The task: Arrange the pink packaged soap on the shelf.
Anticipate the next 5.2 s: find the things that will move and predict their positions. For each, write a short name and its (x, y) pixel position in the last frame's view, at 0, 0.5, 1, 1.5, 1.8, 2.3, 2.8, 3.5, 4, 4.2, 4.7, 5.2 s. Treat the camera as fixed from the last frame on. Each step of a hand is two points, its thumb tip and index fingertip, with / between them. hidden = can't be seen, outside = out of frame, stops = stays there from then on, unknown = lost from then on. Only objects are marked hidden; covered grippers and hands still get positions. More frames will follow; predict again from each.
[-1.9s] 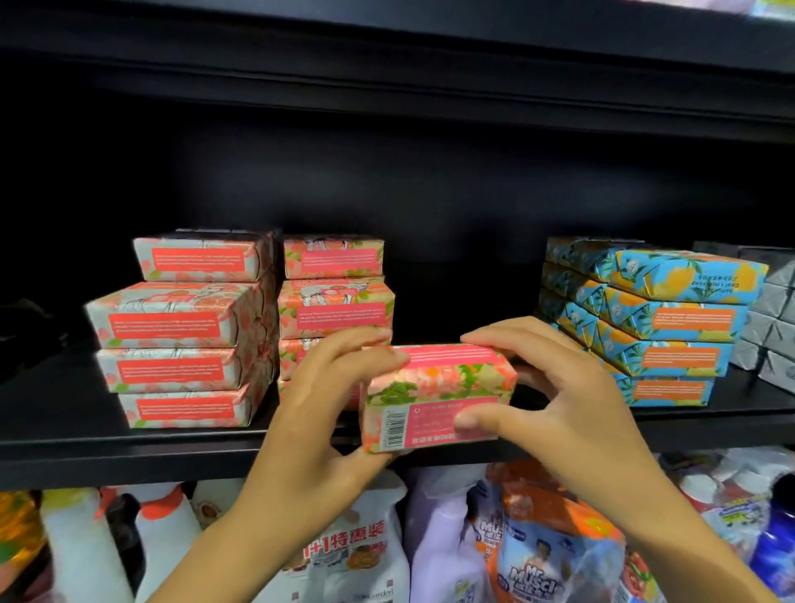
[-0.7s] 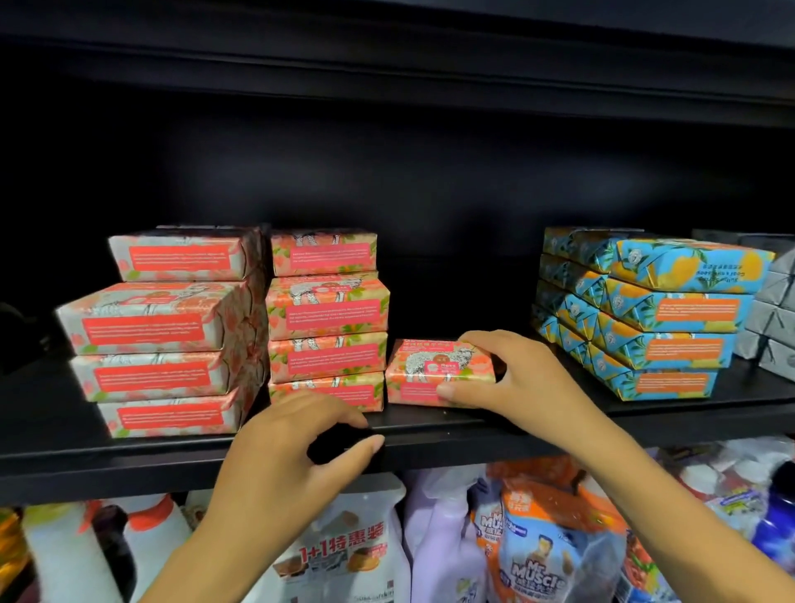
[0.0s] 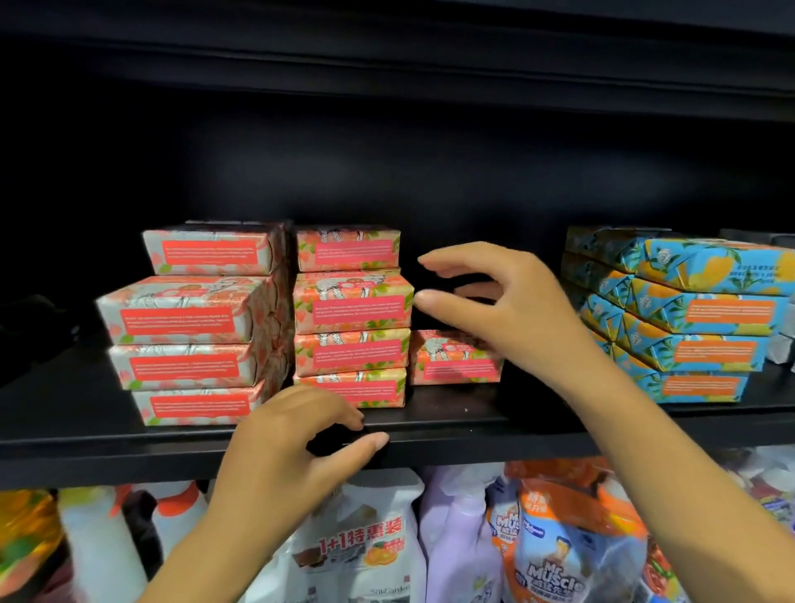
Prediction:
pink packaged soap: (353, 302) (348, 303) (457, 288) (540, 332) (516, 320) (459, 327) (462, 334) stops
pink packaged soap: (352, 351) (352, 351) (352, 351) (370, 342) (374, 343) (366, 354) (408, 320) (484, 296) (475, 292) (473, 292) (463, 295) (463, 295)
left hand: (386, 439)/(365, 435) (383, 435)/(360, 435) (384, 356)/(365, 316) (409, 359)/(365, 310) (426, 369)/(367, 318) (424, 396)/(360, 310) (464, 364)/(413, 279) (519, 312)/(476, 284) (477, 303)/(460, 271) (468, 307)/(454, 275) (338, 434)/(322, 427) (313, 449)/(305, 433)
right hand: (414, 293)/(414, 254) (331, 329)/(350, 278) (436, 315)/(455, 267) (527, 365)/(535, 313) (499, 351)/(507, 302) (442, 350)/(446, 303) (501, 316)/(509, 277) (503, 444)/(492, 395) (502, 440)/(491, 392) (502, 443)/(491, 394) (347, 371)/(354, 327) (314, 416)/(342, 356)

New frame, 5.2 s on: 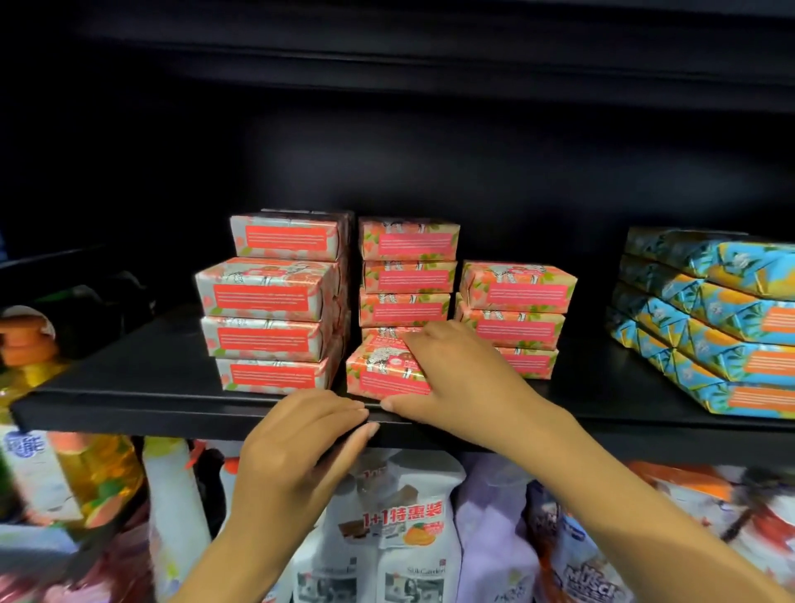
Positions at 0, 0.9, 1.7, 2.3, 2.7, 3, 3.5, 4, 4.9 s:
pink packaged soap: (395, 369) (587, 396) (612, 322) (523, 254) (518, 251) stops
pink packaged soap: (409, 240) (416, 239) (431, 241) (459, 393) (486, 389) (509, 387) (522, 385) (526, 374) (517, 374)
left hand: (371, 423)/(362, 409) (440, 234)/(399, 190) (465, 264)/(402, 221) (497, 425)/(449, 359) (530, 423)/(474, 357) (549, 421)/(492, 366) (526, 415)/(498, 379) (527, 397)/(505, 365) (427, 401)/(400, 402)
right hand: (371, 394)/(396, 341) (549, 438)/(572, 349) (588, 362)/(606, 280) (514, 269)/(508, 223) (515, 261)/(518, 217) (575, 366)/(571, 348) (581, 444)/(561, 385) (583, 441)/(562, 391) (430, 306)/(434, 240)

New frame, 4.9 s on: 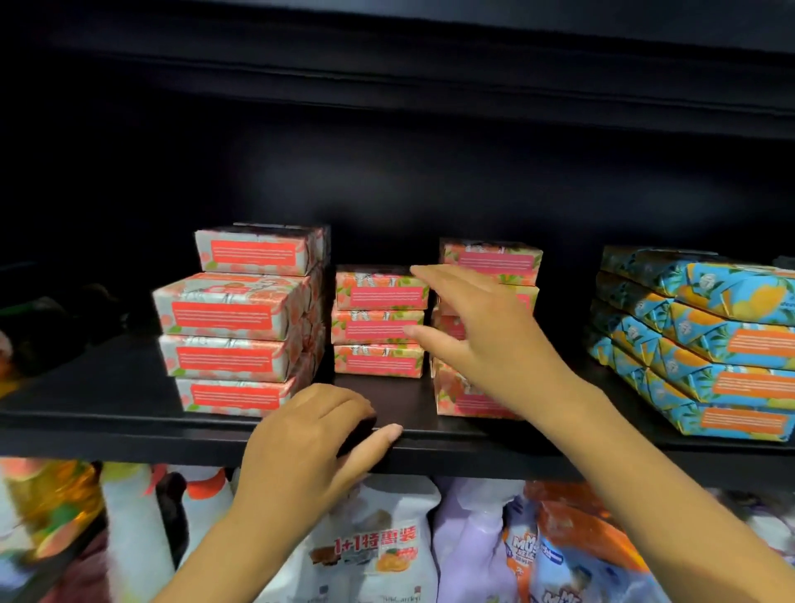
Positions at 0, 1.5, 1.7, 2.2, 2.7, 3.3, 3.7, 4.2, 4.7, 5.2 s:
pink packaged soap: (381, 288) (551, 320) (566, 331) (552, 338) (495, 367) (503, 366) stops
pink packaged soap: (376, 327) (386, 320) (388, 322) (388, 301) (399, 289) (469, 290) (520, 323) (504, 319) stops
pink packaged soap: (378, 361) (378, 361) (378, 361) (378, 361) (378, 361) (378, 361) (378, 361) (378, 361) (406, 351) (397, 374)
left hand: (394, 423)/(369, 423) (398, 346)/(387, 296) (389, 345)/(380, 302) (392, 316)/(366, 298) (415, 309)/(372, 282) (491, 318)/(440, 277) (510, 365)/(495, 311) (501, 335)/(494, 297) (398, 345)/(399, 327) (419, 384)/(398, 346)
right hand: (398, 325)/(404, 257) (551, 356)/(566, 306) (567, 369)/(583, 319) (547, 373)/(565, 321) (506, 389)/(504, 347) (518, 390)/(526, 330) (540, 457)/(552, 385) (531, 463)/(546, 410) (540, 465)/(555, 431) (538, 465)/(554, 429)

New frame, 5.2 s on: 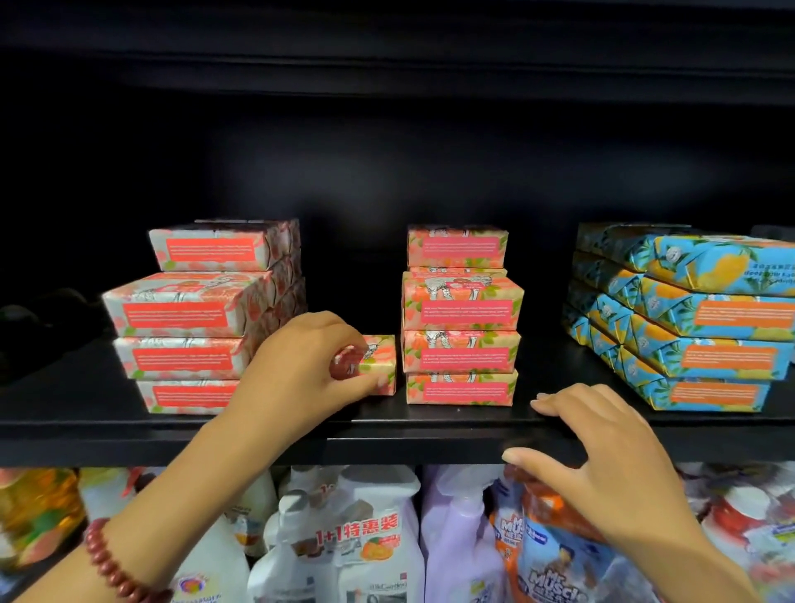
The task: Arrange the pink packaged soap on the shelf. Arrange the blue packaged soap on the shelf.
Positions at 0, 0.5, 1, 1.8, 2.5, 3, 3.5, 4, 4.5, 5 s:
pink packaged soap: (359, 364) (363, 367) (391, 300) (489, 263) (478, 257) (467, 260) stops
blue packaged soap: (727, 265) (727, 265) (727, 265) (727, 265) (727, 265) (727, 265) (712, 268) (768, 297) (773, 347) (771, 366)
left hand: (386, 374)/(368, 337) (405, 396)/(357, 339) (444, 333)/(374, 271) (496, 291)/(465, 242) (474, 274)/(459, 239) (626, 417)/(606, 408) (641, 388)/(600, 414) (681, 349)/(651, 387) outside/(749, 315) outside/(725, 327)
right hand: (504, 449)/(526, 411) (508, 449)/(531, 416) (511, 449)/(532, 416) (508, 450)/(531, 423) (510, 442)/(531, 418) (790, 359)/outside (736, 312)/(761, 253) outside outside outside

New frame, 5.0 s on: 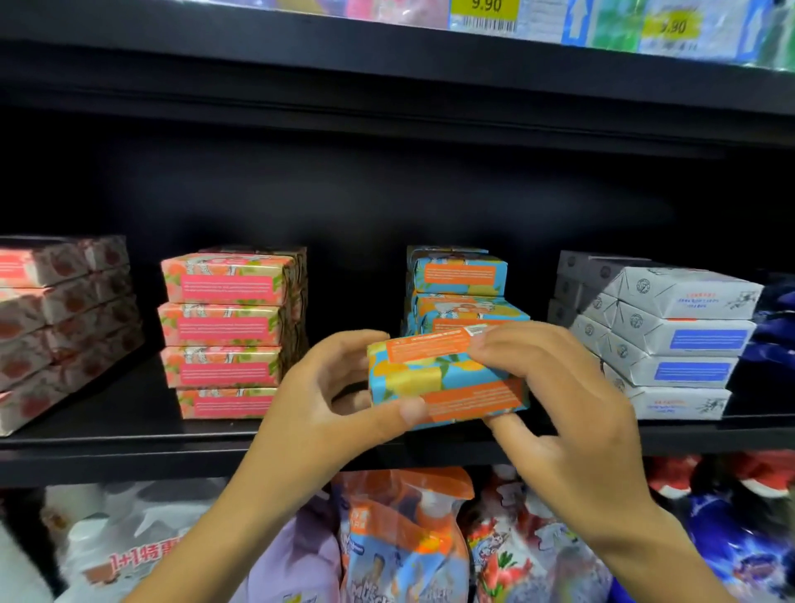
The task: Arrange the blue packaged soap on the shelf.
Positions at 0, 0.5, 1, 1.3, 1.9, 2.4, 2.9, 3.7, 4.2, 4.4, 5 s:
blue packaged soap: (447, 375) (454, 398) (447, 405) (372, 411) (370, 395) (369, 374) (396, 385) stops
blue packaged soap: (467, 313) (467, 313) (467, 313) (467, 313) (467, 313) (467, 313) (471, 331) (433, 365) (434, 383) (431, 389) (420, 387)
left hand: (432, 435)/(406, 342) (370, 385)/(368, 314) (426, 458)/(401, 372) (365, 455)/(327, 372) (345, 428)/(344, 393) (354, 401)/(356, 365) (380, 414)/(368, 429) (424, 402)/(405, 353) (429, 424)/(408, 361) (436, 437)/(401, 342) (418, 438)/(398, 353)
right hand: (488, 391)/(473, 348) (463, 426)/(471, 321) (464, 425)/(471, 379) (448, 440)/(460, 405) (437, 465)/(446, 437) (440, 453)/(446, 433) (466, 368)/(481, 313) (454, 389)/(464, 296) (458, 393)/(451, 356) (445, 414)/(468, 300) (445, 390)/(455, 361)

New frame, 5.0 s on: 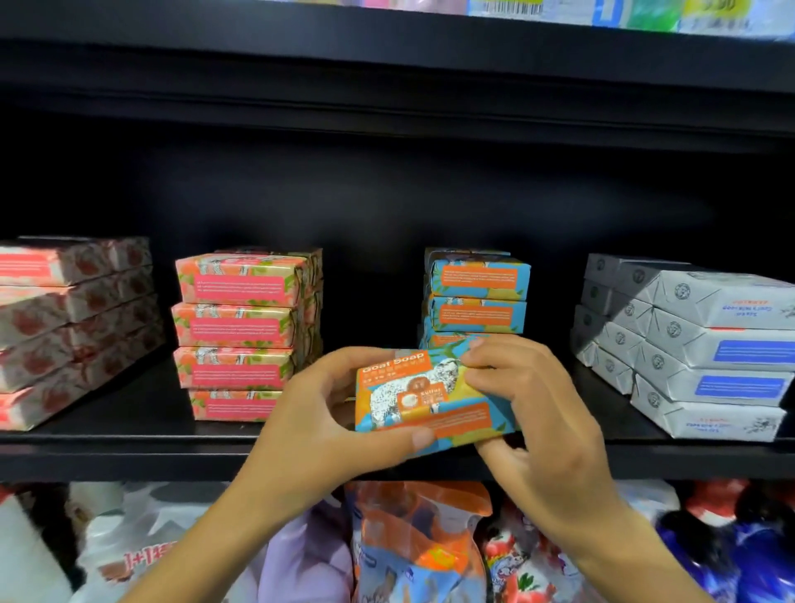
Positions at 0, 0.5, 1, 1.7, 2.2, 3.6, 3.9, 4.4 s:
blue packaged soap: (432, 397) (377, 346) (383, 355) (380, 346) (379, 339) stops
blue packaged soap: (486, 379) (486, 379) (486, 379) (486, 379) (486, 379) (468, 392) (458, 391) (463, 406)
left hand: (430, 451)/(412, 358) (405, 378)/(339, 332) (406, 371)/(352, 342) (335, 385)/(367, 340) (388, 414)/(377, 421) (473, 458)/(434, 340) (453, 439)/(426, 349) (445, 391)/(422, 311)
right hand: (461, 400)/(472, 369) (449, 464)/(457, 431) (446, 482)/(452, 444) (449, 491)/(454, 447) (491, 411)/(501, 366) (512, 389)/(507, 368) (469, 424)/(490, 366) (471, 402)/(489, 357)

